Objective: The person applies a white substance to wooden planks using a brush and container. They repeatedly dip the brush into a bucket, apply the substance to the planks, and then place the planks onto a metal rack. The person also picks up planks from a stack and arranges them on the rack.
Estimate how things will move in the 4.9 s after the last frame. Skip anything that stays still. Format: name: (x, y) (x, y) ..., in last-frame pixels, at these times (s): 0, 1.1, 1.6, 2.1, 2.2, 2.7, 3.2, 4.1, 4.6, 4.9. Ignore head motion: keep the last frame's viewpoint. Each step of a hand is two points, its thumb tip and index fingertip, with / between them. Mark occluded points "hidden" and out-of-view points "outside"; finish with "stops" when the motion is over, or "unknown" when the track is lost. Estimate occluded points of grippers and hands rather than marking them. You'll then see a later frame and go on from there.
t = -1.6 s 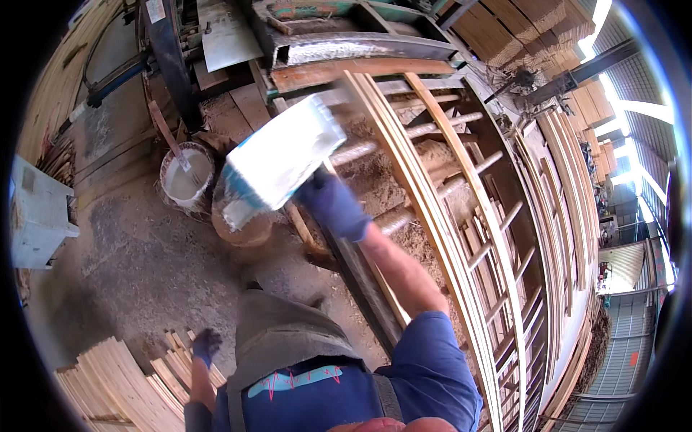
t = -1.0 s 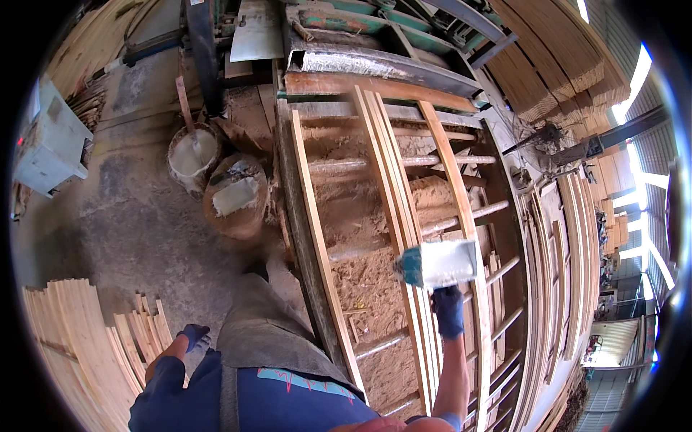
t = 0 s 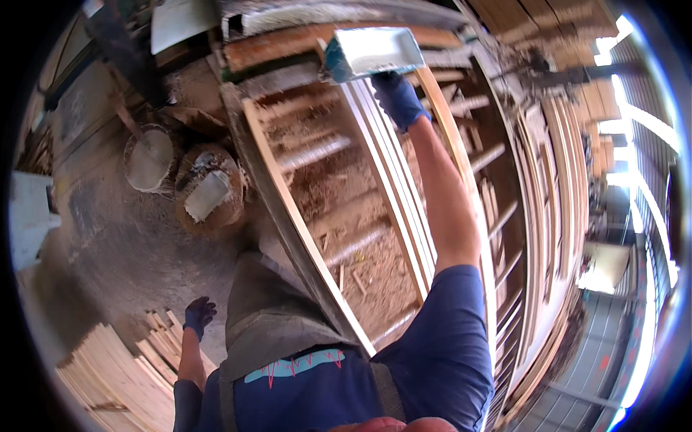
teal glue applicator box with handle: (371, 54) (466, 355) (469, 397) (468, 410) (470, 414) (470, 429) outside outside outside outside
left hand: (204, 300)/(208, 299) (274, 399)/(273, 395) (327, 426)/(324, 422) outside outside outside outside outside outside outside
right hand: (377, 78)/(378, 83) (463, 365)/(461, 360) (466, 404)/(467, 399) (466, 414)/(467, 411) (466, 417)/(468, 414) (468, 431)/(469, 429) outside outside outside outside

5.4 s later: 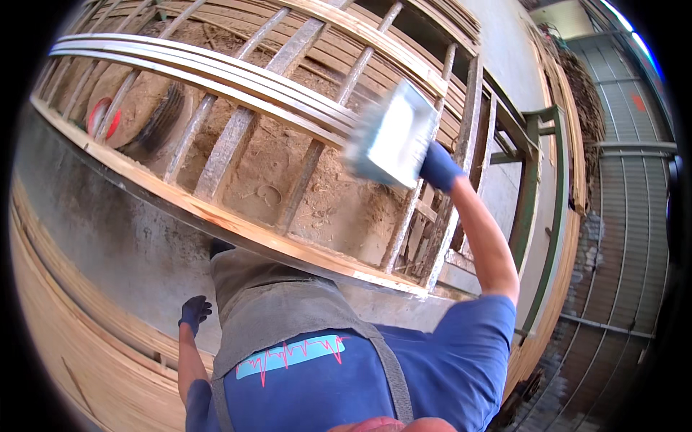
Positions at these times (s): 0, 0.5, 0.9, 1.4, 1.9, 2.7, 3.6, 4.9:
teal glue applicator box with handle: (391, 136) (464, 178) (437, 151) (253, 30) (112, 18) hidden hidden hidden
left hand: (199, 296)/(202, 296) (211, 300)/(214, 299) (213, 304)/(217, 305) (157, 294)/(164, 296) (78, 254)/(84, 255) (25, 201)/(28, 201) unknown
right hand: (407, 158)/(402, 149) (472, 197)/(472, 193) (444, 167)/(443, 159) (263, 42)/(264, 43) (113, 26)/(119, 23) unknown

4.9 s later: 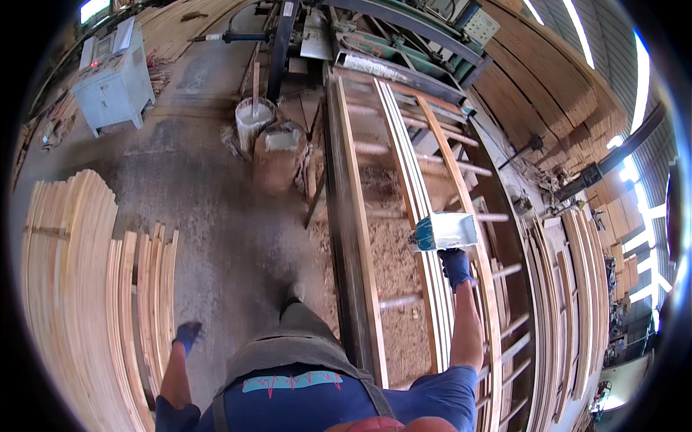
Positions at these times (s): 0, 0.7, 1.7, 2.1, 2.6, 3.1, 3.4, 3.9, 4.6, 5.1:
teal glue applicator box with handle: (444, 232) (414, 106) (380, 68) (354, 71) (319, 94) (372, 116) (364, 78) (370, 99) (412, 295) outside
left hand: (197, 326)/(200, 328) (212, 260)/(214, 264) (218, 202)/(218, 211) (206, 169)/(208, 176) (192, 208)/(194, 216) (208, 182)/(210, 193) (200, 187)/(202, 196) (200, 211)/(203, 220) (203, 280)/(207, 282) (213, 387)/(214, 388)
right hand: (436, 248)/(438, 253) (413, 118)/(415, 124) (379, 75)/(380, 78) (358, 74)/(355, 76) (322, 95)/(323, 99) (367, 122)/(367, 124) (359, 86)/(362, 92) (363, 108)/(368, 113) (411, 319)/(413, 318) outside

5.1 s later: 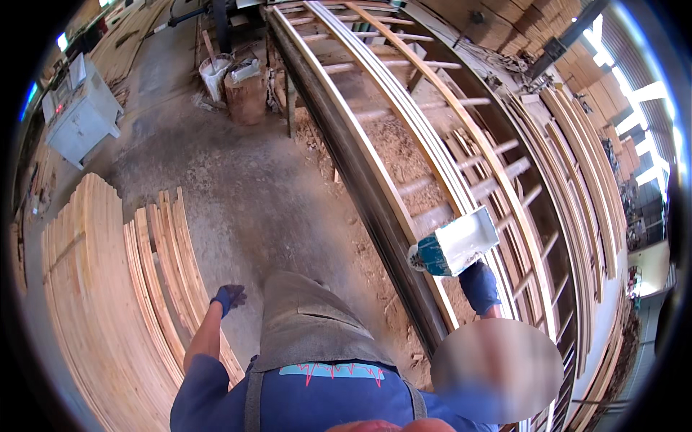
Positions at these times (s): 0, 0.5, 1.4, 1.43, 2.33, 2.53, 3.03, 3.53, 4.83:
teal glue applicator box with handle: (455, 243) (505, 375) outside outside outside outside outside outside outside
left hand: (241, 287)/(243, 290) (276, 378)/(277, 379) outside outside outside outside outside outside outside
right hand: (462, 268)/(463, 264) (503, 393)/(504, 392) outside outside outside outside outside unknown

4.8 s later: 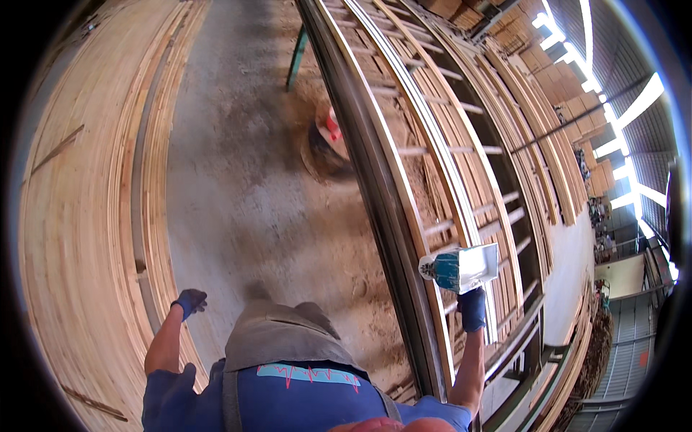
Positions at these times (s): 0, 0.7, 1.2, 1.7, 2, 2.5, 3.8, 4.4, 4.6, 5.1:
teal glue applicator box with handle: (463, 268) (362, 31) outside outside outside outside outside outside outside outside
left hand: (203, 294)/(204, 300) (180, 213)/(183, 222) (191, 48)/(191, 54) (201, 49)/(201, 54) (205, 7)/(205, 10) (222, 3)/(222, 6) outside outside outside outside
right hand: (460, 287)/(461, 283) (364, 44)/(366, 46) outside outside outside outside outside outside outside outside

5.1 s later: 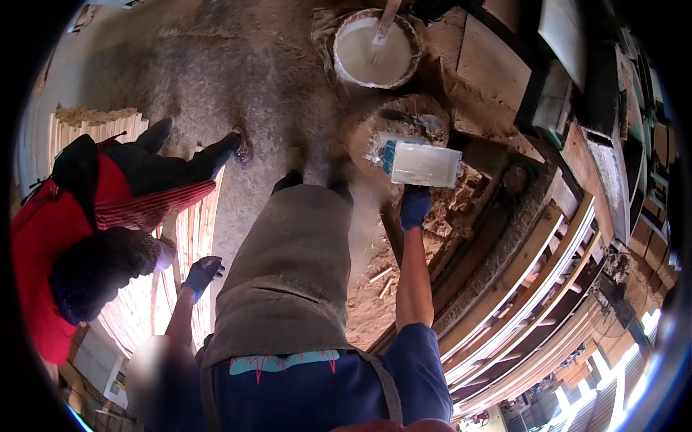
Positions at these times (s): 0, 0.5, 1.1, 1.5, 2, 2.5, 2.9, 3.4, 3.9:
left hand: (218, 260)/(222, 260) (246, 273)/(252, 272) (263, 305)/(272, 301) (259, 316)/(266, 308) (263, 296)/(270, 288) (244, 332)/(247, 324) (248, 318)/(253, 310) (235, 316)/(239, 308) (237, 313)/(243, 305)
right hand: (408, 182)/(411, 174) (413, 194)/(419, 181) (219, 191)/(224, 194) (144, 390)/(139, 381) outside/(160, 428) (160, 373)/(156, 367) (171, 282)/(173, 273) (163, 263)/(168, 258) (182, 241)/(184, 237)

